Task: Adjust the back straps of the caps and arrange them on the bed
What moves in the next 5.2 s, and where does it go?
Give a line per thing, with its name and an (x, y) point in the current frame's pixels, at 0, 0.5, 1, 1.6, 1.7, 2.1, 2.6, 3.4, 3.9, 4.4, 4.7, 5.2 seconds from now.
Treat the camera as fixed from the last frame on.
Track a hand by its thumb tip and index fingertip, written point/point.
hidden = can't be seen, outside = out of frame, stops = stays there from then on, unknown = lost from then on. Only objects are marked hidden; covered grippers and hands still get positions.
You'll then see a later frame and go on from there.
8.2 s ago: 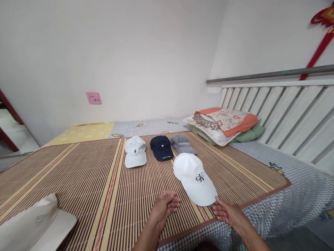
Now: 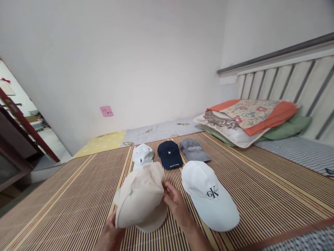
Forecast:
beige cap with metal buckle: (142, 197) (156, 209) (159, 215) (152, 209) (152, 209) (148, 211) (147, 212) (154, 207) (154, 206) (154, 204) (151, 205) (152, 210)
left hand: (130, 211)/(130, 196) (139, 203)/(142, 201) (153, 216)/(154, 207) (139, 203)/(142, 201) (138, 202)/(141, 205) (126, 198)/(128, 209) (130, 206)/(129, 211) (140, 201)/(139, 204) (140, 201)/(140, 206) (139, 197)/(138, 202) (138, 201)/(139, 206) (136, 204)/(137, 208)
right hand: (161, 192)/(157, 182) (169, 188)/(165, 185) (169, 185)/(166, 187) (167, 185)/(162, 189) (164, 190)/(160, 191) (163, 198)/(160, 194) (165, 189)/(164, 193) (168, 189)/(168, 188) (169, 188)/(168, 187) (171, 185)/(172, 184) (159, 191)/(159, 188) (158, 206)/(154, 204)

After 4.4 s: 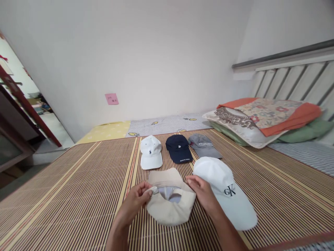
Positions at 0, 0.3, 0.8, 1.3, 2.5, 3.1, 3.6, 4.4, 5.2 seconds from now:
beige cap with metal buckle: (170, 197) (167, 198) (169, 203) (170, 201) (172, 208) (173, 209) (175, 210) (177, 212) (179, 213)
left hand: (156, 189)/(153, 194) (156, 193)/(154, 198) (153, 195)/(152, 200) (156, 195)/(156, 200) (154, 194)/(155, 199) (156, 193)/(157, 201) (159, 196)/(159, 202) (163, 196)/(162, 204) (167, 200)/(163, 209)
right hand: (187, 179)/(185, 178) (176, 184)/(174, 181) (175, 200)/(171, 197) (190, 194)/(177, 184) (169, 196)/(168, 196) (170, 195)/(169, 197) (168, 195)/(168, 199) (164, 195)/(165, 197) (170, 201)/(168, 197)

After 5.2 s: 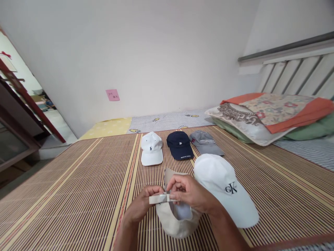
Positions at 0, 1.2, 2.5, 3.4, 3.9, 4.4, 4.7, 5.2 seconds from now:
left hand: (166, 196)/(162, 204) (167, 195)/(163, 203) (161, 196)/(166, 201) (166, 197)/(164, 204) (160, 193)/(160, 202) (164, 205)/(161, 201) (166, 208)/(161, 205) (163, 198)/(161, 196)
right hand: (169, 198)/(167, 193) (171, 192)/(171, 193) (174, 199)/(177, 202) (175, 191)/(173, 193) (176, 198)/(173, 195) (177, 198)/(174, 196) (178, 194)/(175, 194) (177, 195)/(174, 194)

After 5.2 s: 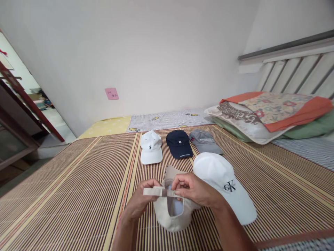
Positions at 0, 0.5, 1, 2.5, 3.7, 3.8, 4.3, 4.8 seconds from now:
beige cap with metal buckle: (173, 204) (174, 205) (174, 205) (174, 204) (167, 199) (166, 200) (166, 200) (167, 210)
left hand: (163, 196)/(160, 194) (164, 198)/(162, 199) (164, 197)/(162, 199) (163, 194)/(160, 200) (149, 189)/(145, 197) (149, 190)/(145, 197) (147, 190)/(143, 197) (138, 199)/(143, 201)
right hand: (176, 193)/(173, 192) (176, 193)/(173, 192) (176, 193)/(173, 192) (175, 193)/(173, 192) (181, 191)/(177, 187) (180, 200)/(174, 191) (179, 199)/(184, 198) (183, 186)/(187, 191)

